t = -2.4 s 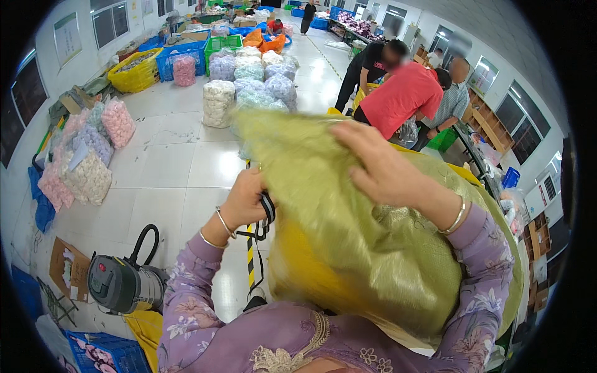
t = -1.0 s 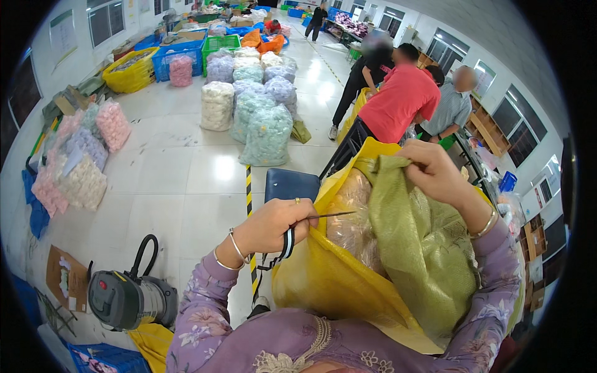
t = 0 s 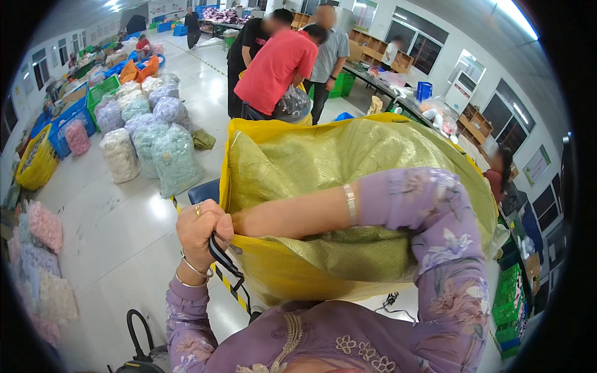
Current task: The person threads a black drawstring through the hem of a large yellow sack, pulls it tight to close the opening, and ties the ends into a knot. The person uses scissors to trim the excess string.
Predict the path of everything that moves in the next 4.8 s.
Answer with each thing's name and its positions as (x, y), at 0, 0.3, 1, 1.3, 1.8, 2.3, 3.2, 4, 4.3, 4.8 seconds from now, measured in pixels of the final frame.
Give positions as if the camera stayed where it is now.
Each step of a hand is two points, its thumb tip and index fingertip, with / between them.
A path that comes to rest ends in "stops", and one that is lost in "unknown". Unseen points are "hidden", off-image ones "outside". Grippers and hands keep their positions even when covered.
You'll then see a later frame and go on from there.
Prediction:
olive-green woven sack sheet: (345, 168) (349, 180) (379, 200) (409, 222) (400, 225) (360, 190) (357, 162) (369, 196) (390, 204) (403, 207)
large yellow woven sack: (322, 266) (291, 272) (313, 275) (332, 286) (322, 277) (291, 258) (283, 258) (332, 284) (358, 288) (382, 292)
black drawstring with needle: (224, 259) (221, 263) (224, 263) (218, 272) (224, 242) (211, 209) (214, 216) (202, 255) (286, 352) (332, 255)
left hand: (231, 211)/(220, 227) (229, 216)/(219, 232) (218, 211)/(213, 226) (208, 212)/(201, 225) (214, 177)/(195, 162) (226, 161)/(225, 168) (235, 164)/(235, 174) (183, 186)/(186, 208) (325, 315)/(305, 332) (389, 129)/(365, 128)
right hand: (252, 244)/(249, 240) (302, 276)/(313, 262) (378, 306)/(374, 281) (411, 305)/(409, 285) (419, 240)/(412, 228) (258, 194)/(245, 169) (259, 223)/(239, 206) (475, 204)/(472, 207) (475, 213)/(471, 209) (490, 201)/(487, 199)

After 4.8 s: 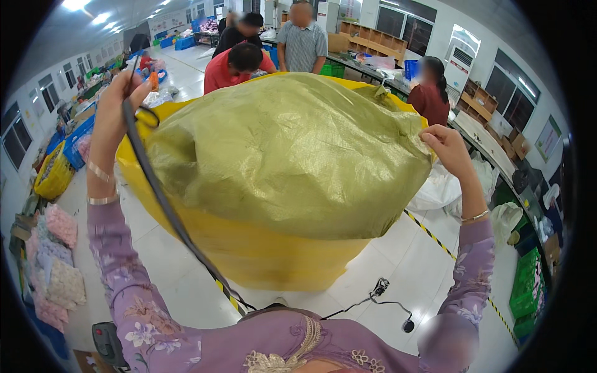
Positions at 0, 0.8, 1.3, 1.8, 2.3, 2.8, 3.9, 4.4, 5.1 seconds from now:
olive-green woven sack sheet: (289, 157) (310, 161) (329, 159) (332, 156) (329, 160) (339, 168) (362, 136) (367, 143) (330, 128)
large yellow woven sack: (275, 252) (404, 152) (373, 186) (377, 169) (378, 172) (387, 182) (403, 194) (377, 203) (405, 189)
black drawstring with needle: (149, 173) (301, 132) stops
left hand: (147, 84)/(141, 90) (256, 82)/(253, 74) (355, 102)/(350, 97) (368, 127)/(356, 128) (366, 135)/(357, 134) (377, 137)/(367, 136) (385, 188)/(403, 173) (401, 103)/(397, 101) (383, 198)/(383, 198)
right hand: (425, 137)/(425, 137) (390, 107)/(388, 102) (370, 106)/(369, 106) (364, 97)/(369, 107) (365, 96)/(367, 106) (377, 88)/(377, 98) (415, 162)/(414, 156) (393, 188)/(405, 179) (406, 182)/(421, 177)

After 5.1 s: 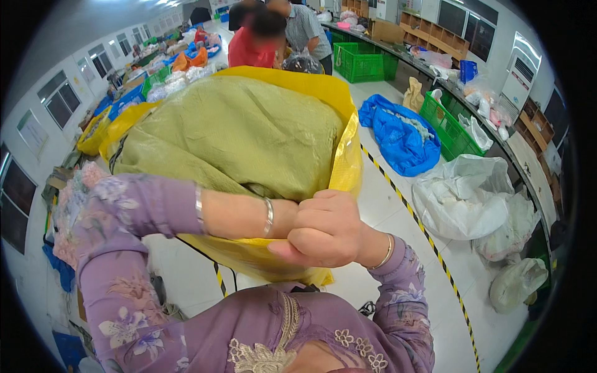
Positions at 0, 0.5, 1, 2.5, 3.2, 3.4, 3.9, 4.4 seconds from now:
olive-green woven sack sheet: (233, 140) (224, 123) (219, 135) (214, 156) (132, 168) (156, 150) (160, 154) (216, 130)
large yellow woven sack: (261, 252) (261, 237) (262, 244) (262, 248) (201, 253) (203, 253) (176, 256) (195, 248)
left hand: (293, 241)/(299, 240) (336, 210)/(341, 199) (333, 216)/(345, 207) (196, 261)/(204, 253) (172, 227)/(163, 219) (150, 228)/(151, 224) (142, 217)/(139, 220) (136, 213)/(137, 217)
right hand: (274, 241)/(317, 242) (349, 186)/(370, 193) (340, 185)/(365, 188) (334, 172)/(367, 180) (158, 202)/(132, 192) (156, 202)/(139, 193) (183, 221)/(167, 217) (182, 216)/(163, 214)

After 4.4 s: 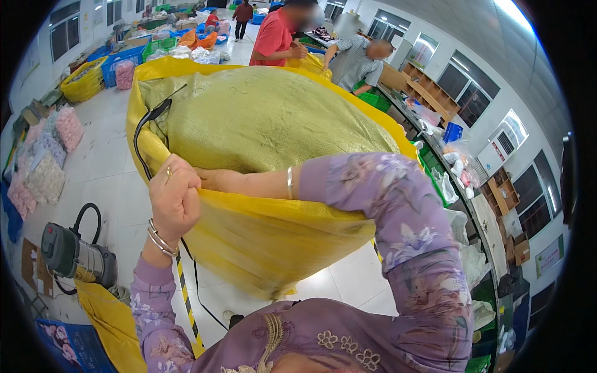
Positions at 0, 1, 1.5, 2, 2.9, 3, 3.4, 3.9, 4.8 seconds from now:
olive-green woven sack sheet: (271, 121) (241, 108) (205, 105) (214, 117) (176, 112) (170, 112) (165, 88) (173, 92) (176, 94)
large yellow woven sack: (271, 233) (234, 229) (219, 211) (198, 195) (135, 148) (132, 145) (126, 141) stops
black drawstring with needle: (143, 123) (143, 123) (143, 184) (146, 99) (115, 115) (115, 116) (113, 114) (109, 111) (113, 115)
left hand: (187, 182)/(192, 186) (189, 186)/(193, 190) (164, 122)/(161, 120) (154, 101)/(144, 115) (125, 116)/(123, 129) (124, 120)/(121, 134) (122, 118)/(118, 131) stops
right hand: (203, 198)/(181, 191) (173, 158)/(166, 149) (188, 167)/(177, 158) (170, 119)/(165, 108) (142, 120)/(141, 115) (146, 114)/(144, 110) (138, 129)/(134, 122) (126, 135)/(125, 140) (131, 143)/(133, 144)

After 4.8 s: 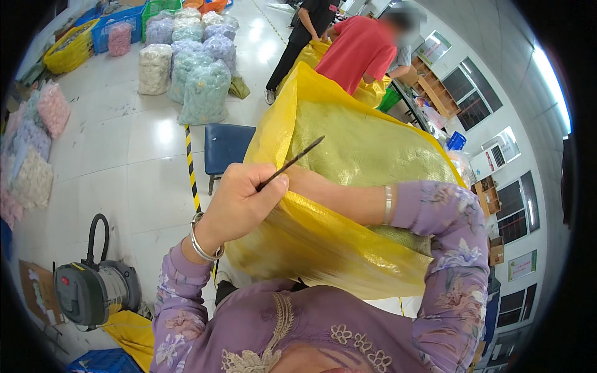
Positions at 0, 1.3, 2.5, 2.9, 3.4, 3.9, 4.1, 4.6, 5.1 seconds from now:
olive-green woven sack sheet: (368, 159) (354, 177) (387, 197) (394, 207) (389, 199) (381, 199) (395, 207) (410, 218) (429, 225)
large yellow woven sack: (331, 242) (326, 251) (307, 265) (304, 258) (303, 243) (288, 256) (292, 266) (308, 262) (308, 264)
black drawstring with needle: (271, 179) (271, 191) (172, 175) (158, 202) (212, 224) (200, 216) (430, 202) (449, 179) (456, 179)
left hand: (281, 179)/(265, 196) (281, 189)/(260, 201) (192, 161)/(199, 163) (141, 152)/(150, 159) (175, 145)/(176, 159) (195, 40)/(188, 47) (463, 129)/(449, 112) (444, 172)/(441, 167) (447, 173)/(441, 168)
right hand: (272, 206)/(263, 200) (279, 129)/(275, 119) (444, 165)/(434, 167) (445, 179)/(436, 179) (445, 188)/(442, 183) (443, 186)/(436, 183) (446, 187)/(438, 185) (445, 190)/(437, 187) (456, 208)/(446, 207)

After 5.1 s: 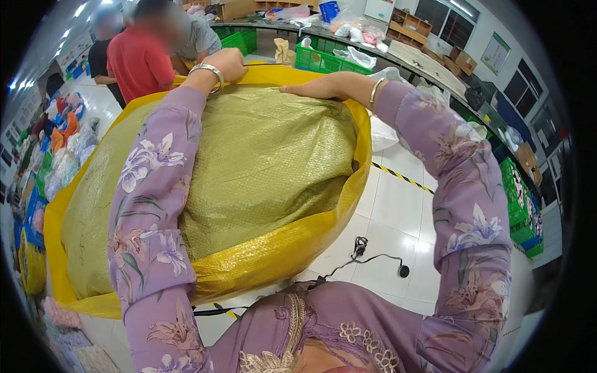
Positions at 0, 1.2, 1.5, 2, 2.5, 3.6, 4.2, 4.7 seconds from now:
large yellow woven sack: (261, 256) (242, 225) (237, 227) (243, 242) (226, 233) stops
black drawstring with needle: (250, 64) (303, 81) (296, 79) (385, 262) (411, 269) (428, 267) (419, 237) (455, 237)
left hand: (244, 69)/(235, 73) (302, 90)/(292, 100) (300, 80)/(293, 92) (484, 197)/(466, 171) (382, 300)/(372, 301) (424, 236)/(414, 245) (391, 263)/(378, 270) (462, 234)/(452, 236)
right hand: (280, 91)/(287, 98) (311, 89)/(314, 103) (326, 82)/(328, 95) (430, 194)/(415, 189) (471, 190)/(464, 200) (482, 196)/(479, 203) (478, 206)/(476, 206) (456, 224)/(450, 232)

